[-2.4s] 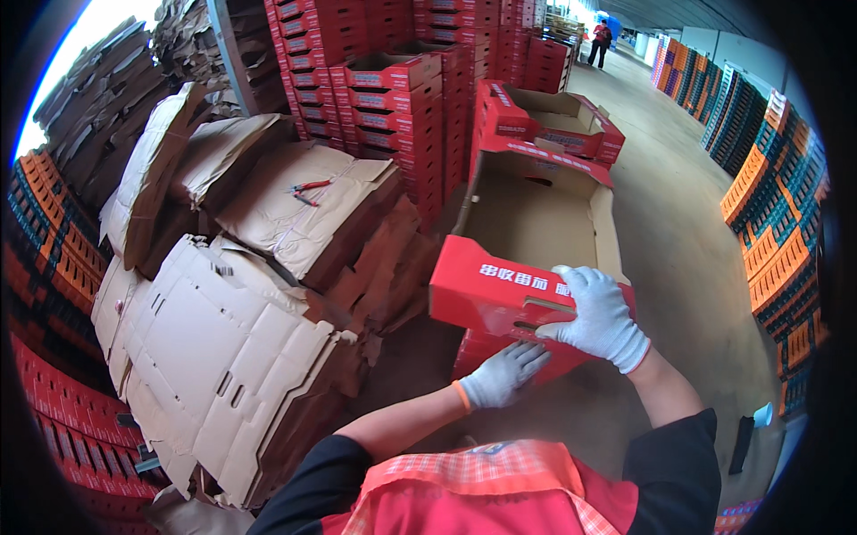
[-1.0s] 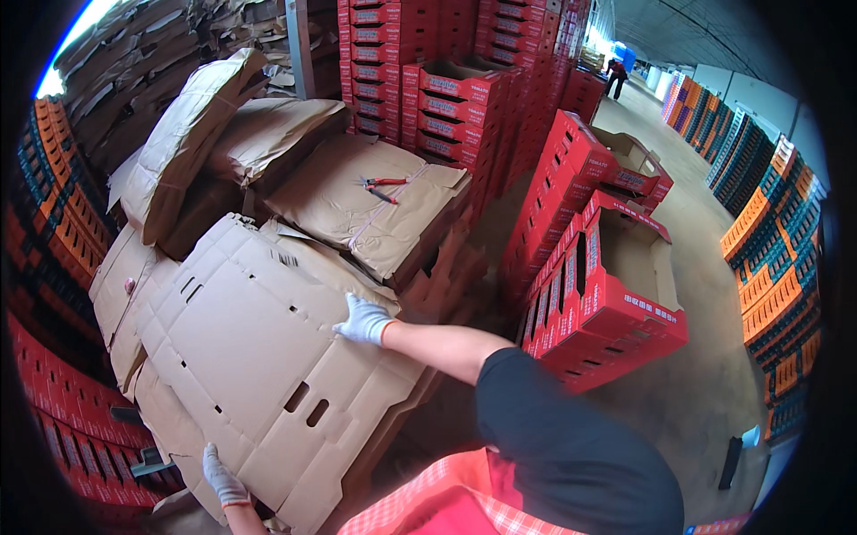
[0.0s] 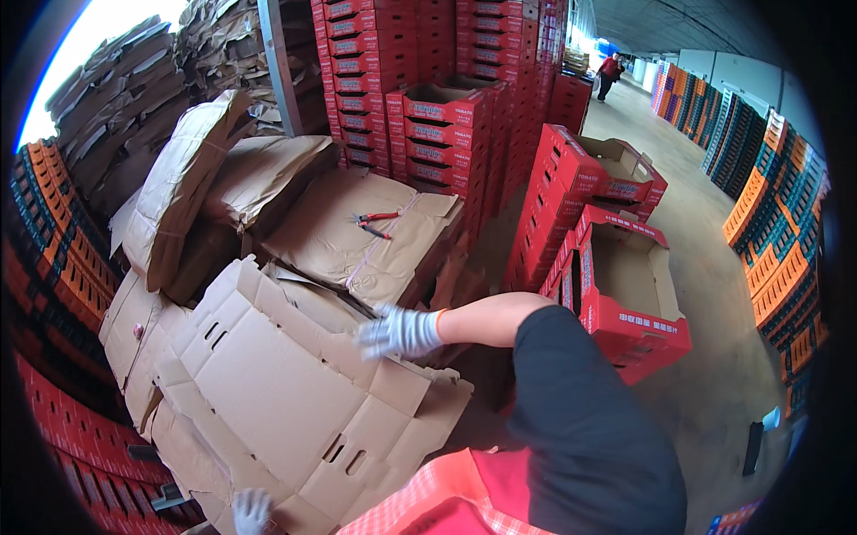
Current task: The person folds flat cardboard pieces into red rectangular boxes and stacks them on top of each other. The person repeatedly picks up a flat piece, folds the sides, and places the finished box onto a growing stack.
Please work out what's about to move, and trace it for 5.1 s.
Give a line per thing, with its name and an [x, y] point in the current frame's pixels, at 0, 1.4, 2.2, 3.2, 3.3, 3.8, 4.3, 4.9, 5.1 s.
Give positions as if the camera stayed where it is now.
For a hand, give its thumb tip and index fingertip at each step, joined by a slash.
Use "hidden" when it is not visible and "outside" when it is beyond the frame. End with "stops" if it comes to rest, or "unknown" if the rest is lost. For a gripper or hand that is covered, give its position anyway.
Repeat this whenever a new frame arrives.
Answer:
red cardboard tomato box: [295, 395] [272, 380] [248, 416] [259, 405] [254, 405] [255, 381] [292, 341] [223, 354] [223, 359]
left hand: [275, 518]/[268, 492] [265, 484]/[259, 461] [312, 412]/[258, 358] [199, 374]/[165, 320] [184, 394]/[168, 353] [265, 489]/[192, 457] [358, 410]/[309, 348] [389, 405]/[302, 342] [349, 397]/[297, 354]
right hand: [385, 353]/[365, 354] [312, 313]/[290, 302] [235, 344]/[232, 313] [261, 416]/[230, 383] [238, 412]/[215, 374] [309, 351]/[303, 352] [306, 333]/[286, 314] [292, 358]/[289, 344] [247, 378]/[236, 362]

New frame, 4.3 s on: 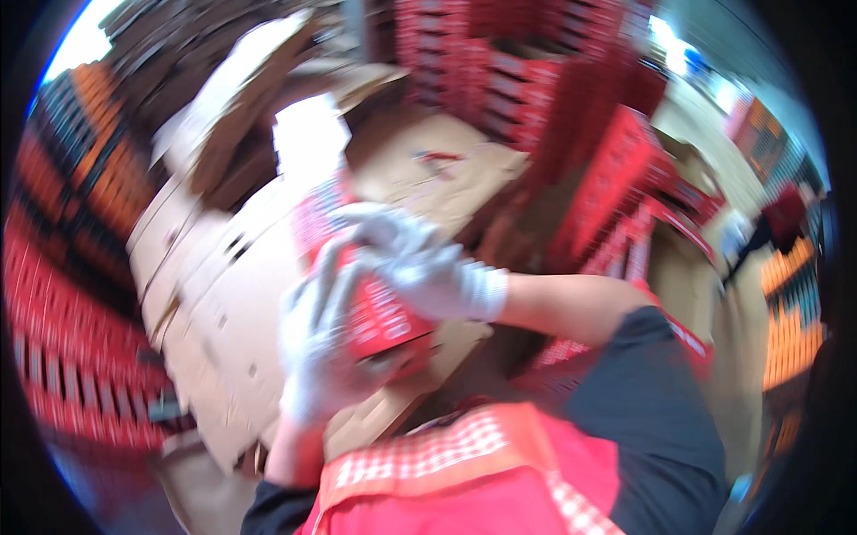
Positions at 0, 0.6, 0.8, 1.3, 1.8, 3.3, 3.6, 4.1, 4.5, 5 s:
red cardboard tomato box: [348, 254] [312, 228] [312, 227] [248, 302] [316, 329] [289, 318] [253, 349] [259, 373] [264, 356] [271, 395]
left hand: [390, 348]/[355, 270] [427, 348]/[346, 264] [386, 332]/[337, 276] [349, 373]/[336, 328] [233, 460]/[205, 435] [296, 390]/[278, 384] [387, 342]/[383, 334] [339, 303]/[266, 285] [339, 282]/[276, 262] [265, 277]/[226, 273]
right hand: [356, 253]/[337, 229] [331, 280]/[330, 265] [277, 294]/[269, 275] [250, 296]/[251, 280] [375, 255]/[351, 261] [354, 242]/[331, 220] [309, 283]/[234, 288] [241, 229]/[235, 216] [275, 190]/[295, 190] [270, 303]/[249, 294]

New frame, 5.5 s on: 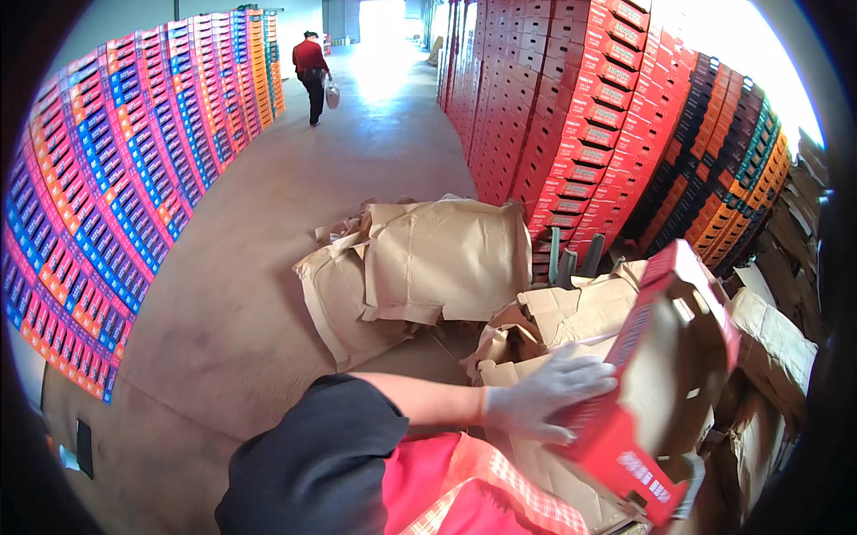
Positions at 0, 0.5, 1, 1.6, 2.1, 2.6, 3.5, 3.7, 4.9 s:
red cardboard tomato box: [656, 381] [683, 431] [681, 427] [614, 373] [682, 502] hidden hidden hidden hidden
left hand: [566, 450]/[610, 379] [639, 524]/[701, 472] outside/[672, 476] [515, 390]/[528, 349] [554, 421]/[572, 421] unknown
right hand: [682, 442]/[688, 420] [720, 475]/[736, 457] [666, 444]/[670, 441] [550, 435]/[585, 393] [600, 517]/[669, 505] unknown

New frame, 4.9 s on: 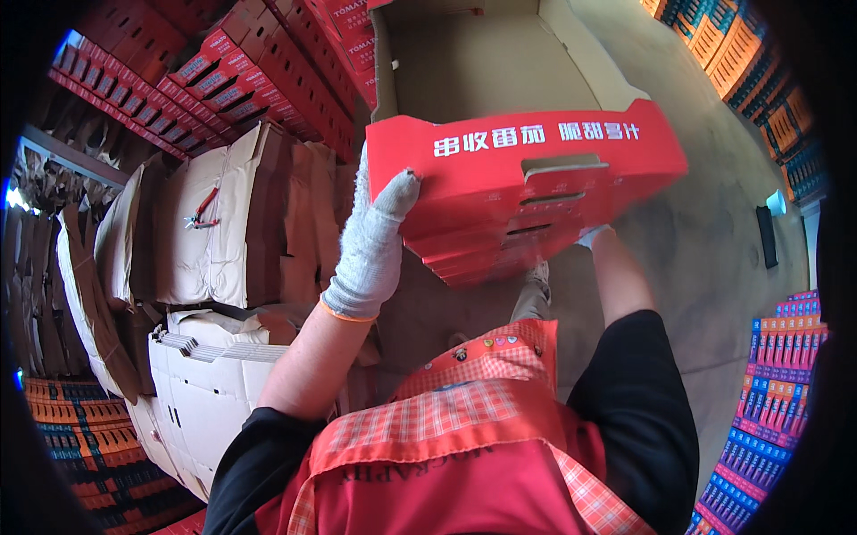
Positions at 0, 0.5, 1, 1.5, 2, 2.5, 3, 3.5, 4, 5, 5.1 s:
red cardboard tomato box: [542, 211] [407, 215] [501, 148] [479, 154] [462, 159] [425, 24] [435, 32] [435, 32] [435, 32] hidden hidden
red cardboard tomato box: [509, 87] [517, 134] [472, 43] [465, 88] [436, 46] outside outside stops
stack of red tomato boxes: [516, 247] [411, 239] [486, 195] [481, 232] [470, 182] [444, 72] [425, 74] stops
left hand: [390, 183]/[393, 145] [310, 87]/[329, 85] [342, 66]/[354, 60] [321, 127]/[344, 129] [329, 83]/[343, 85] outside/[331, 5] outside/[336, 16] [441, 313]/[437, 322] [451, 250]/[436, 258] [314, 526]/outside [294, 511]/[282, 532]
right hand: [594, 166]/[590, 163] [516, 269]/[515, 263] [576, 227]/[597, 217] [558, 206]/[557, 194] [539, 142]/[537, 128] [487, 145]/[482, 137] [577, 229]/[577, 234] [567, 228]/[561, 226] [566, 205]/[565, 207] [273, 401]/[267, 401] [251, 377]/[242, 366]

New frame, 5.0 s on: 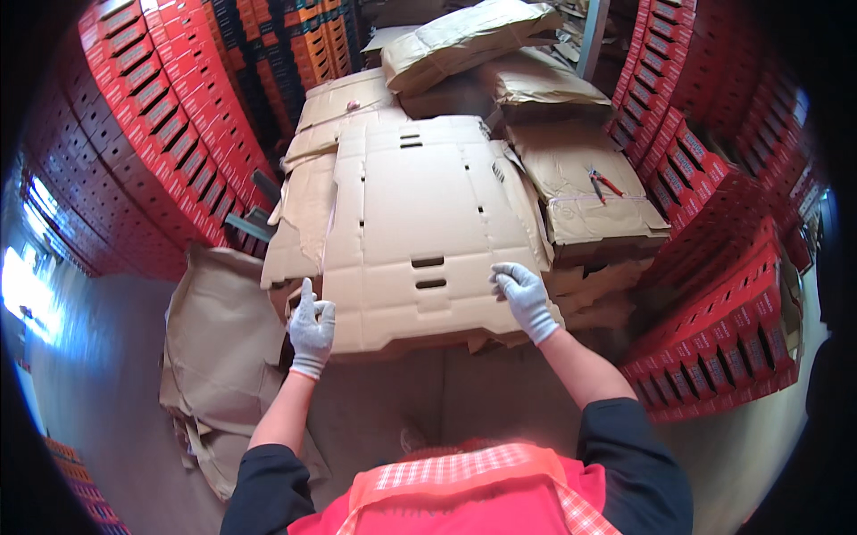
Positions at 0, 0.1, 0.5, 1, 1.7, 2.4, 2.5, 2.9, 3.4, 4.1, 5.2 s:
red cardboard tomato box: [418, 227] [418, 227] [421, 219] [423, 226] [410, 214] [428, 209] [435, 198] [385, 212] [375, 183] [364, 201] [426, 135]
left hand: [332, 307]/[306, 283] [331, 276]/[295, 255] [321, 244]/[323, 252] [402, 242]/[379, 221] [375, 271]/[362, 273] [344, 263]/[344, 245] [346, 264]/[350, 249] [442, 322]/[453, 311] [465, 221]/[447, 153] [460, 203]/[430, 156] [485, 232]/[463, 145]
right hand: [499, 278]/[495, 270] [504, 250]/[510, 239] [501, 231]/[524, 229] [448, 253]/[456, 223] [490, 266]/[485, 251] [488, 228]/[495, 219] [493, 203]/[496, 190] [421, 185]/[402, 144] [490, 129]/[500, 116] [455, 143]/[470, 151] [536, 131]/[526, 123]

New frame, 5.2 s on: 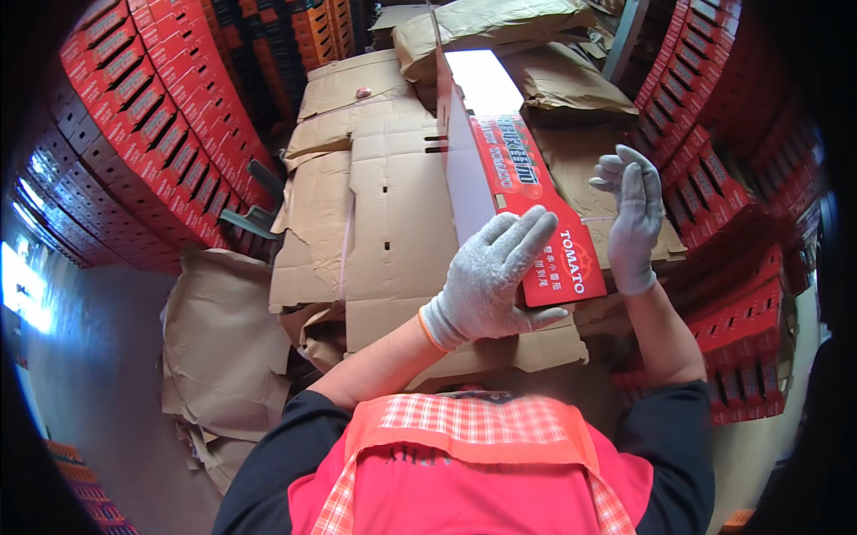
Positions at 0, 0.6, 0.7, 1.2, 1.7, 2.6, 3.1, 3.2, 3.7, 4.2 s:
red cardboard tomato box: [502, 187] [505, 175] [512, 174] [488, 175] [437, 233] [460, 299] [459, 248] [465, 246] [426, 250] [429, 244]
left hand: [554, 306]/[552, 215] [529, 324]/[512, 246] [534, 323]/[516, 241] [525, 320]/[457, 230] [381, 300]/[384, 260] [379, 411]/[418, 384] [377, 283]/[369, 260] [380, 284]/[375, 263] [493, 351]/[496, 326] [536, 285]/[500, 208]
right hand: [610, 183]/[597, 168] [477, 243]/[475, 229] [484, 238]/[478, 224] [466, 123]/[476, 111] [529, 212]/[525, 212] [554, 408]/[521, 386] [529, 277]/[535, 255] [538, 264]/[539, 249] [485, 227]/[464, 185] [565, 185]/[575, 187]

